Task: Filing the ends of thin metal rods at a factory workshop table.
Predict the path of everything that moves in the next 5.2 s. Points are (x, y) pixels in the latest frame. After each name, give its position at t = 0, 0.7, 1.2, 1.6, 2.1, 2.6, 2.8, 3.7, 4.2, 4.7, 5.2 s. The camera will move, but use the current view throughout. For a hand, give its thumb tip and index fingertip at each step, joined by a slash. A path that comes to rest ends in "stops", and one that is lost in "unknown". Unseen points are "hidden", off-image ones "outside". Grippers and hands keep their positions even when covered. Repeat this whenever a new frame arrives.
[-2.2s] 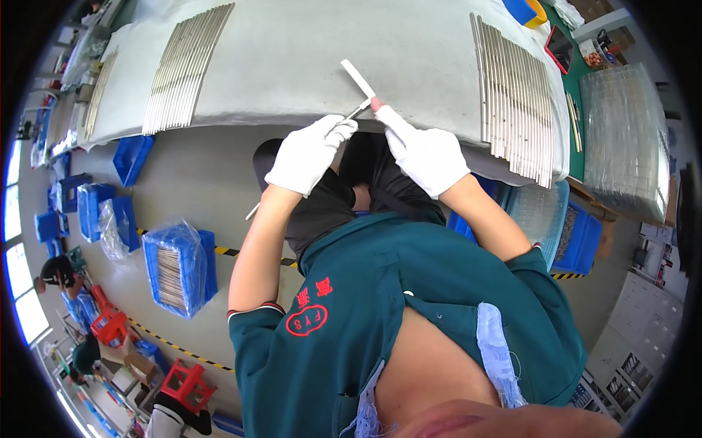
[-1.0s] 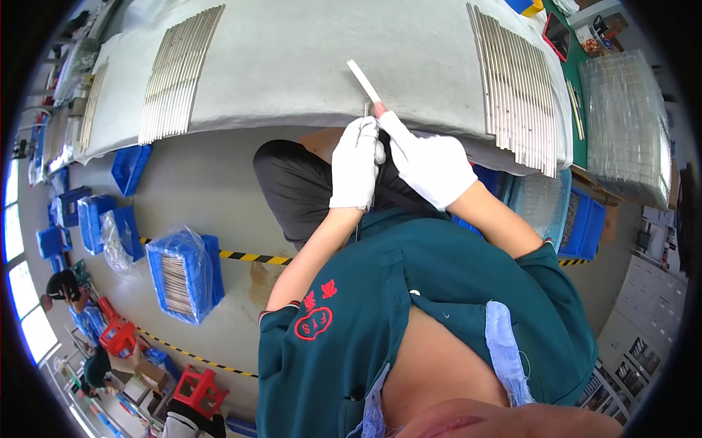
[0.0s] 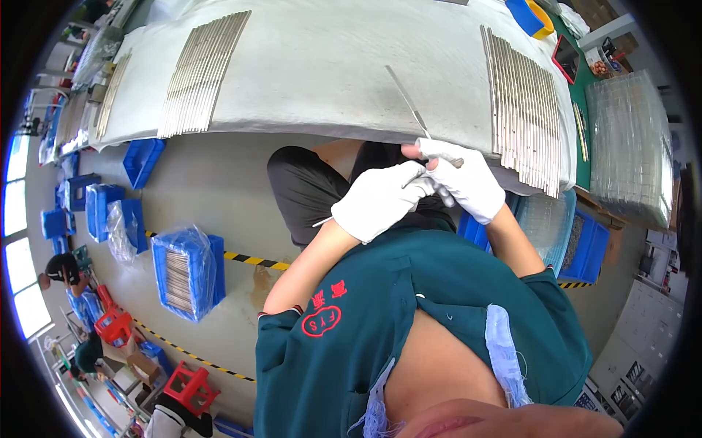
flat metal hand file: (411, 105) (538, 89) (503, 58) (473, 63) (425, 97) (435, 89) (526, 48) (475, 47) (433, 81) (441, 37) (410, 107)
thin metal rod: (384, 194) (519, 99) (513, 94) (513, 94) (513, 94) (513, 94) (510, 95) (494, 87) (457, 81) (478, 81) (487, 87)
thin metal rod: hidden hidden (264, 59) (299, 79) (322, 164) (325, 158) (331, 159) (330, 154) (327, 165) (334, 158) (320, 165)
left hand: (425, 189)/(425, 177) (252, 88)/(229, 89) (271, 42)/(270, 47) (308, 72)/(308, 70) (348, 150)/(345, 142) (351, 148)/(350, 135) (357, 147)/(352, 140) (357, 139)/(359, 132) (362, 138)/(362, 140) (368, 131)/(371, 136) (360, 139)/(359, 139)
right hand: (426, 155)/(412, 145) (507, 141)/(515, 117) (512, 112)/(512, 91) (473, 107)/(473, 83) (450, 157)/(441, 114) (464, 153)/(456, 117) (518, 99)/(515, 75) (484, 100)/(480, 76) (463, 139)/(452, 103) (469, 74)/(456, 46) (443, 165)/(427, 132)

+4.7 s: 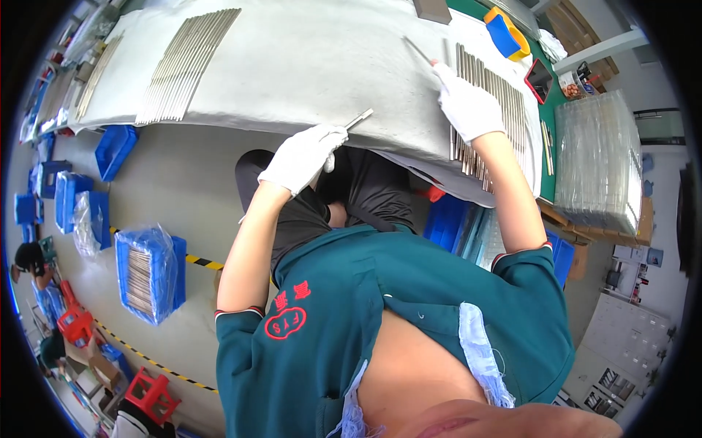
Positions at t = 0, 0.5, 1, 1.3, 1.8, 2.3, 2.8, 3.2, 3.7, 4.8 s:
flat metal hand file: (420, 53) (383, 116) (359, 127) (363, 133) (358, 107) (363, 127) (358, 104) (360, 129) (352, 105) (371, 109)
thin metal rod: (305, 160) (291, 166) (289, 166) (288, 166) (287, 163) (284, 163) (287, 160) (291, 160) (290, 162) (338, 180)
left hand: (341, 136)/(343, 141) (332, 142)/(331, 144) (329, 147)/(326, 136) (326, 147)/(327, 141) (328, 149)/(326, 138) (326, 145)/(329, 138) (328, 144)/(329, 136) (325, 139)/(328, 140) (327, 138)/(334, 141) (348, 146)/(359, 143)
right hand: (443, 88)/(434, 62) (411, 173)/(397, 140) (395, 174)/(376, 145) (399, 179)/(379, 151) (393, 168)/(375, 141) (396, 178)/(378, 149) (391, 161)/(379, 139) (395, 179)/(377, 149) (387, 161)/(369, 132) (390, 171)/(382, 135)

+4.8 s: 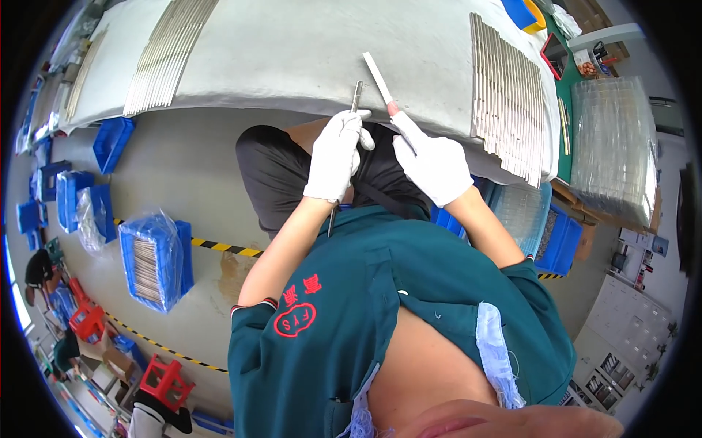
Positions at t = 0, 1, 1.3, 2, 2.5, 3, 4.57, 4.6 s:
flat metal hand file: (378, 80) (368, 71) (361, 77) (548, 50) (472, 73) (366, 80) (369, 102) (368, 100)
thin metal rod: (344, 155) (343, 158) (342, 156) (429, 114) (466, 68) stops
thin metal rod: hidden hidden hidden hidden hidden (231, 30) (293, 138) (295, 139)
left hand: (355, 120)/(366, 116) (353, 119)/(366, 116) (351, 117)/(365, 118) (367, 136)/(364, 108) (273, 79)/(259, 52) (260, 56)/(239, 56) (338, 116)/(336, 111) (339, 117)/(336, 110)
right hand: (401, 146)/(392, 108) (387, 137)/(380, 98) (387, 143)/(376, 106) (525, 125)/(506, 112) (457, 124)/(465, 102) (382, 141)/(369, 113) (406, 153)/(387, 121) (406, 151)/(386, 119)

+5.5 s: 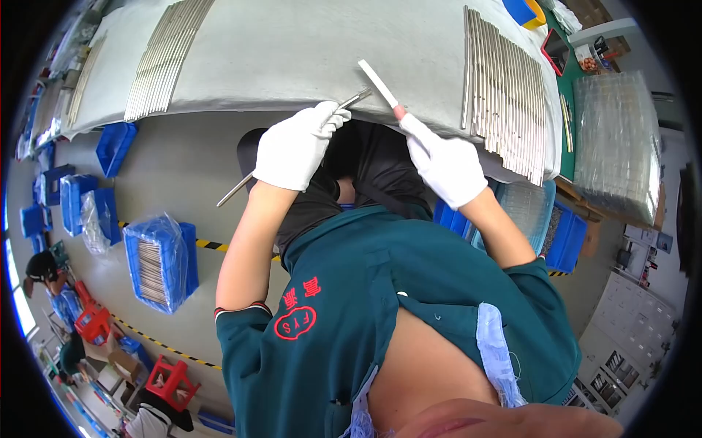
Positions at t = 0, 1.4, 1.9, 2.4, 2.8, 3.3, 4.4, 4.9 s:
flat metal hand file: (380, 85) (373, 109) (370, 97) (376, 84) (355, 71) (360, 86) hidden (359, 102)
thin metal rod: (293, 142) (293, 142) (294, 144) (339, 159) (343, 163) (344, 164) (395, 59) (463, 65)
left hand: (337, 121)/(337, 113) (336, 116)/(341, 116) (337, 116)/(340, 115) (355, 117)/(365, 116) (356, 118)/(359, 114) (357, 129)/(358, 117) (403, 92)/(433, 84) (385, 49)/(410, 20)
right hand: (413, 143)/(396, 111) (411, 156)/(388, 127) (408, 151)/(393, 124) (396, 150)/(387, 112) (386, 141)/(370, 97) (388, 146)/(371, 105) (377, 162)/(372, 134) (371, 155)/(360, 122)

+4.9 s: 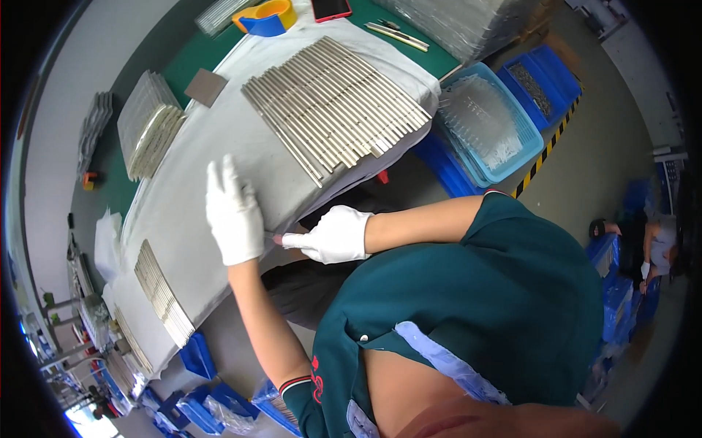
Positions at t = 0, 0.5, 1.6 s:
flat metal hand file: (267, 232) (217, 195) (261, 203)
thin metal rod: hidden (175, 282) (255, 257)
left hand: (240, 189)/(224, 161) (185, 262)/(176, 263) (254, 255)/(250, 247)
right hand: (309, 250)/(282, 239) (281, 219)/(247, 202) (315, 219)/(287, 210)

